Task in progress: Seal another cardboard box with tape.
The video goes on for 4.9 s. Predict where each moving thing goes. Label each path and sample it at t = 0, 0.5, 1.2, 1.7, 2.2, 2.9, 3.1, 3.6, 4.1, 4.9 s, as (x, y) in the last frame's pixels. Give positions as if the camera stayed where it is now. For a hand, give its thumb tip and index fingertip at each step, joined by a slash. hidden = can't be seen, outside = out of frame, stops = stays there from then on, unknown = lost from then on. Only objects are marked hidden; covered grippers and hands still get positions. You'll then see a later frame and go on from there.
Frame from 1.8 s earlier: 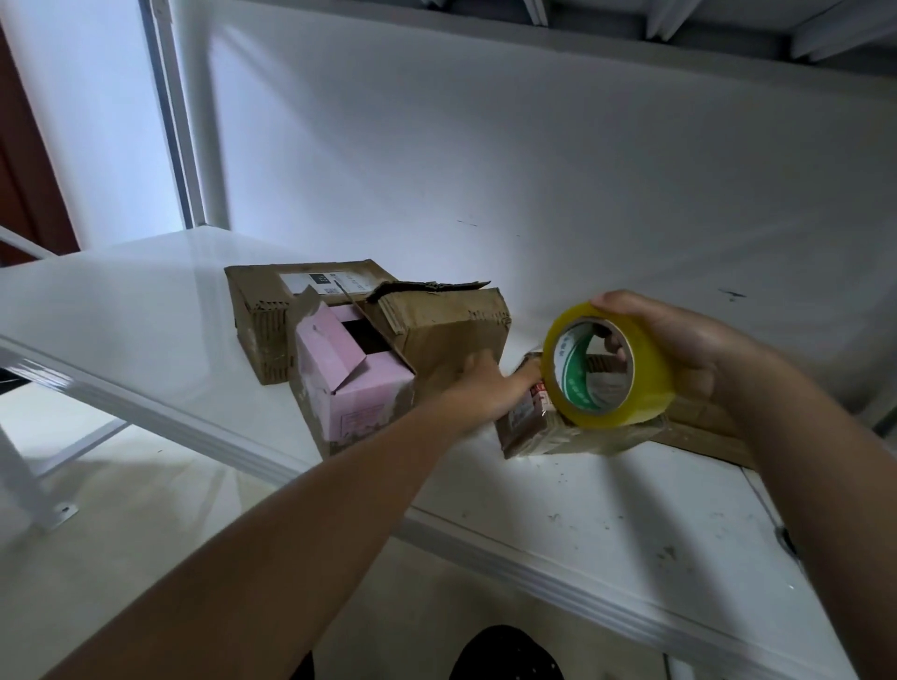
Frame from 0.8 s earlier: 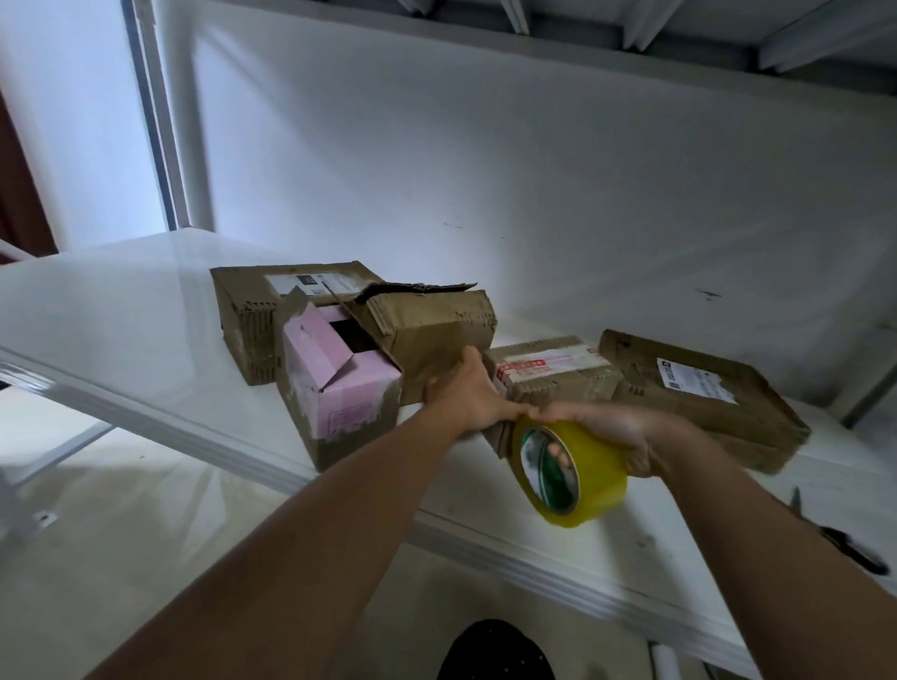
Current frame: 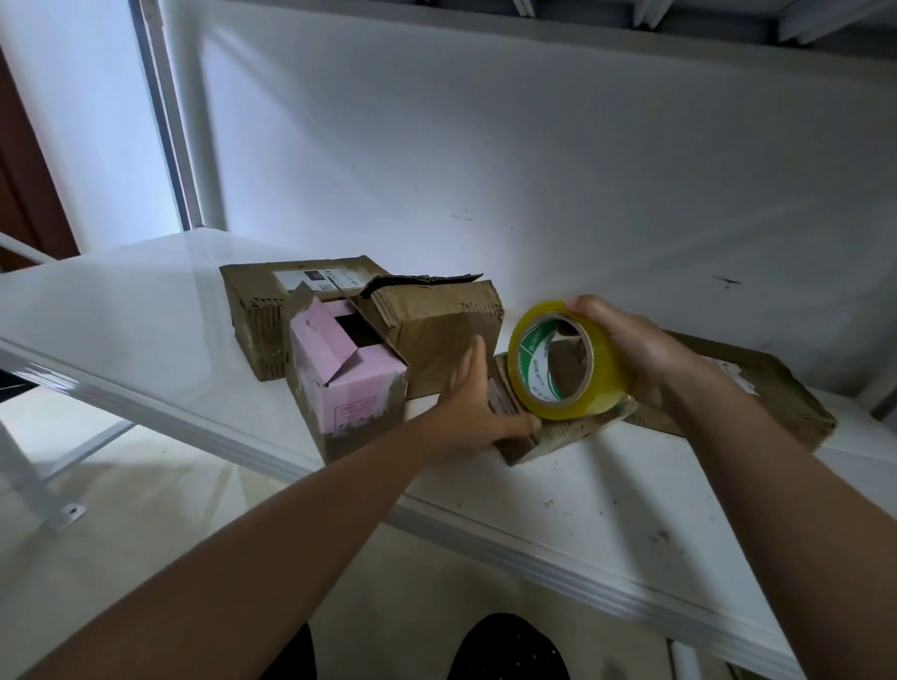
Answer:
yellow packing tape roll: (566, 362) (583, 402) (583, 346) (552, 349) (565, 438) (562, 454) (566, 456) (586, 445) stops
small brown cardboard box: (554, 423) (516, 381) (549, 410) (554, 414) (540, 367) (522, 380) (556, 374) (536, 386) (525, 388) (527, 387)
black-handled scissors: (812, 502) (812, 502) (812, 502) (812, 502) (812, 502) (812, 502) (812, 502) (812, 502) (812, 502) (805, 483)
left hand: (539, 419)/(476, 336) (529, 429)/(477, 347) (520, 337)/(503, 394) (532, 403)/(505, 333) (523, 394)/(491, 321) (559, 338)/(512, 356) (576, 350)/(530, 330) (574, 358)/(505, 325) (572, 400)/(525, 368) (573, 399)/(514, 348)
right hand: (557, 298)/(550, 327) (532, 334)/(544, 380) (564, 279)/(555, 315) (515, 284)/(530, 326) (531, 373)/(531, 387) (514, 401)/(529, 422) (518, 401)/(534, 420) (567, 406)/(567, 427) (761, 473)/(825, 479) (757, 525)/(797, 530)

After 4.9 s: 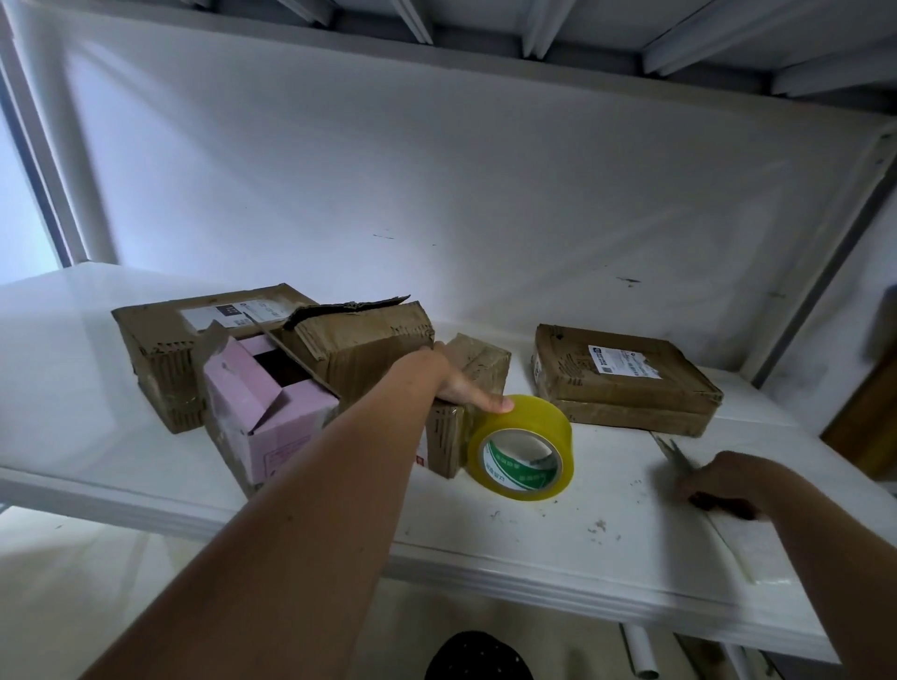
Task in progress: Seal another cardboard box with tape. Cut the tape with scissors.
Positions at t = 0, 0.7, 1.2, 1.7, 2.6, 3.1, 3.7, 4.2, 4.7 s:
yellow packing tape roll: (520, 447) (525, 438) (519, 448) (520, 447) (529, 443) (524, 449) (538, 441) stops
small brown cardboard box: (462, 402) (453, 400) (452, 404) (454, 403) (465, 429) (454, 432) stops
black-handled scissors: (694, 481) (542, 342) (541, 322) (527, 336) (520, 351) (520, 362) (530, 326) (552, 445) (540, 478)
left hand: (507, 409)/(447, 364) (508, 395)/(414, 334) (500, 410)/(431, 355) (503, 410)/(420, 338) (500, 377)/(449, 369) (519, 385)/(497, 376) (524, 392)/(495, 373) stops
right hand: (675, 499)/(706, 497) (558, 336)/(534, 337) (594, 288)/(539, 326) (526, 353)/(521, 326) (526, 367)/(525, 340) (532, 382)/(530, 348) (544, 329)/(529, 319) (595, 461)/(533, 470) (548, 511)/(530, 505)

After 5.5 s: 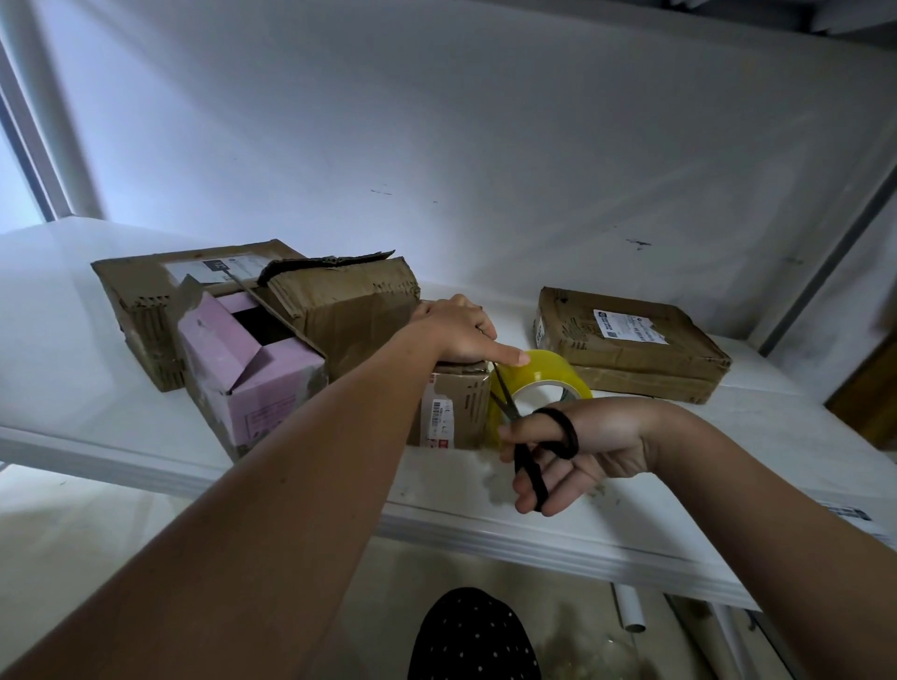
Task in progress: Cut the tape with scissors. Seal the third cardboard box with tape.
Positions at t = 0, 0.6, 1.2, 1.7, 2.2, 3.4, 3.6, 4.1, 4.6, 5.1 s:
yellow packing tape roll: (540, 394) (536, 384) (536, 382) (539, 385) (539, 390) (544, 411) stops
small brown cardboard box: (453, 393) (453, 393) (453, 393) (453, 392) (452, 393) (450, 390) (450, 390) (439, 393) (402, 347) (402, 347)
black-handled scissors: (524, 430) (516, 411) (513, 414) (513, 419) (511, 421) (558, 436) (626, 406) (651, 437) (625, 426) (605, 433)
left hand: (526, 351)/(498, 334) (529, 351)/(498, 336) (526, 350)/(496, 336) (525, 349)/(495, 334) (525, 347)/(495, 334) (498, 318)/(481, 326) (492, 337)/(489, 334) (468, 375)/(481, 312) (541, 354)/(487, 361) (553, 366)/(499, 367)
right hand: (493, 436)/(499, 463) (486, 390)/(492, 426) (476, 390)/(486, 425) (472, 397)/(490, 425) (470, 402)/(492, 438) (526, 446)/(555, 471) (575, 394)/(577, 404) (654, 454)/(655, 448) (627, 432)/(636, 412) (607, 437)/(620, 414)

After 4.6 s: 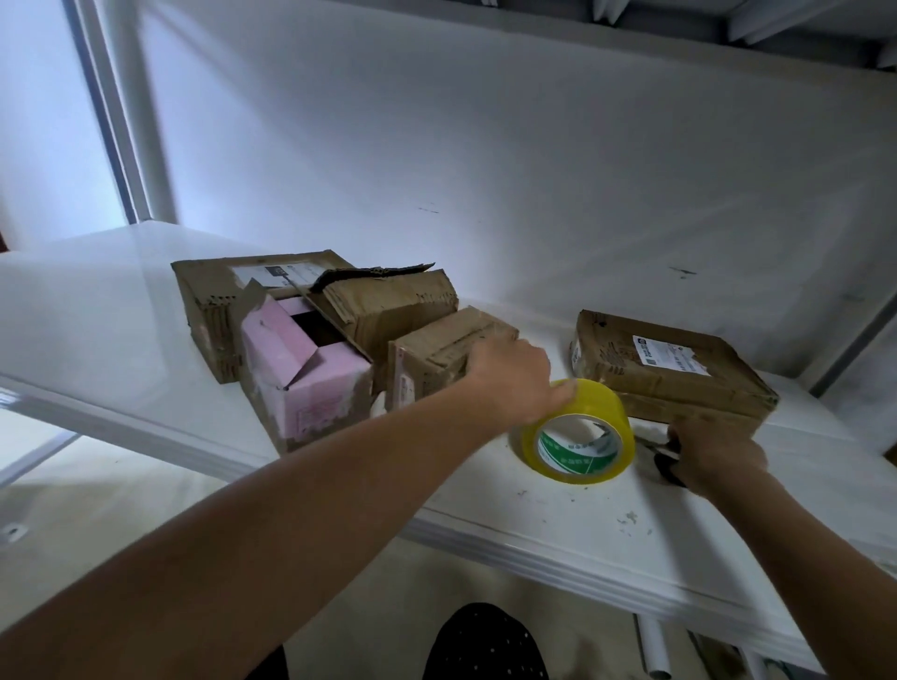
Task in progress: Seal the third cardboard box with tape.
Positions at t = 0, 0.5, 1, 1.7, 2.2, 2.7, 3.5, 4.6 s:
yellow packing tape roll: (576, 432) (574, 432) (576, 433) (601, 406) (603, 439) (607, 440) stops
small brown cardboard box: (443, 362) (443, 362) (443, 362) (443, 362) (460, 376) (477, 397) (475, 383) (523, 393)
black-handled scissors: (662, 454) (640, 460) (643, 464) (664, 498) stops
left hand: (578, 376)/(524, 379) (590, 388)/(535, 385) (536, 380)/(529, 385) (609, 327)/(609, 326) (491, 376)/(450, 293) (458, 379)/(463, 364) (461, 422)/(447, 369) (547, 406)/(506, 360)
right hand: (663, 462)/(673, 443) (641, 466)/(656, 443) (632, 466)/(651, 440) (563, 383)/(582, 325) (602, 371)/(583, 379) (614, 376)/(594, 384) (614, 378)/(594, 384) (621, 381)/(598, 390)

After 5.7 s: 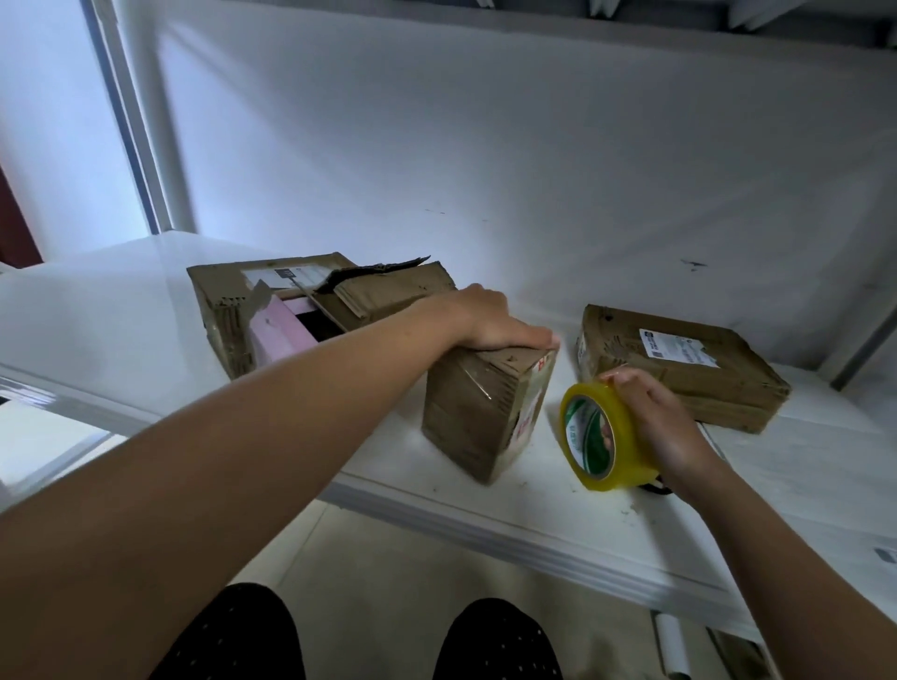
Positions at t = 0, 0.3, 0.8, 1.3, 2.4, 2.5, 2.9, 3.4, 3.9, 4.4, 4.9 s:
yellow packing tape roll: (607, 436) (615, 431) (598, 412) (595, 439) (596, 419) (595, 421) (598, 418) (590, 422) (591, 418) (591, 421) (591, 431)
left hand: (559, 333)/(506, 322) (577, 291)/(567, 309) (580, 292)/(567, 318) (558, 316)/(525, 334) (531, 319)/(504, 335) (530, 319)/(504, 336) (531, 319)/(499, 334) (523, 324)/(490, 342) (522, 323)/(490, 340) (523, 325)/(493, 342) (521, 326)/(496, 348)
right hand: (613, 371)/(593, 378) (610, 346)/(585, 361) (593, 318)/(560, 337) (563, 344)/(539, 383) (557, 343)/(559, 392) (555, 341)/(558, 393) (555, 345)/(557, 391) (545, 347)/(551, 392) (547, 347)/(549, 384) (541, 350)/(547, 385) (540, 361)/(548, 395)

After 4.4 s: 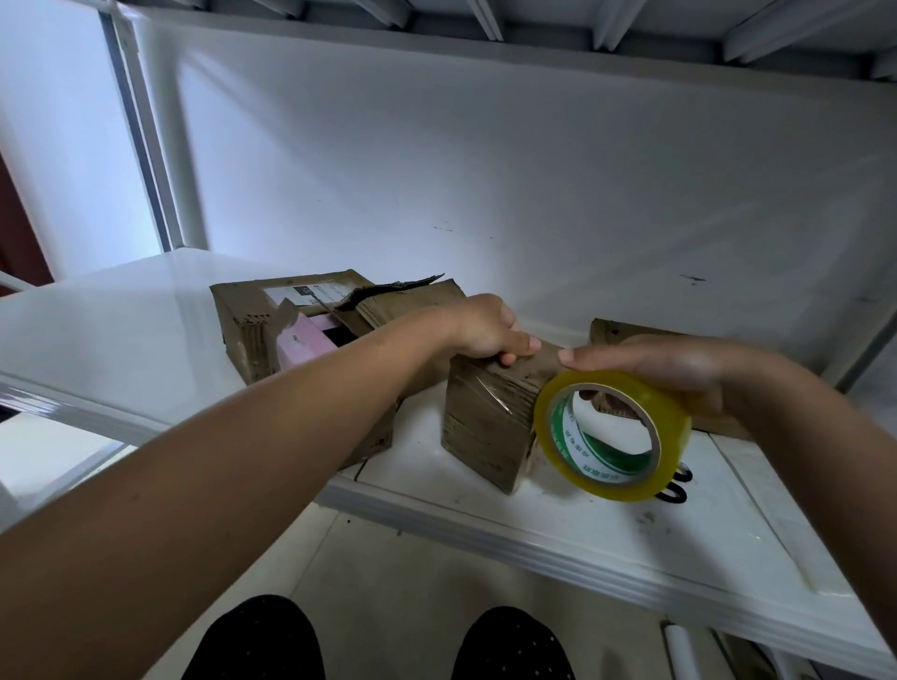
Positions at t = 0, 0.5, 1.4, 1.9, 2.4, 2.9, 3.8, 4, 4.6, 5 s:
yellow packing tape roll: (612, 432) (613, 441) (661, 416) (667, 422) (603, 410) (588, 415) (579, 415) (581, 417) (580, 421) (573, 427)
small brown cardboard box: (498, 414) (498, 414) (498, 414) (499, 391) (486, 393) (486, 393) (486, 393) (485, 395) (491, 402) (487, 402)
left hand: (542, 341)/(514, 357) (540, 342)/(518, 363) (586, 325)/(577, 303) (536, 381)/(486, 314) (562, 308)/(538, 327) (537, 316)/(522, 329) (527, 316)/(508, 328) (524, 320)/(498, 273) (537, 323)/(527, 328) (555, 348)/(533, 313)
right hand: (565, 365)/(566, 398) (565, 375)/(569, 407) (641, 327)/(594, 349) (639, 334)/(619, 372) (577, 330)/(571, 360) (556, 338)/(555, 367) (538, 351)/(525, 330) (537, 354)/(523, 328) (550, 368)/(525, 339) (546, 398)/(541, 340)

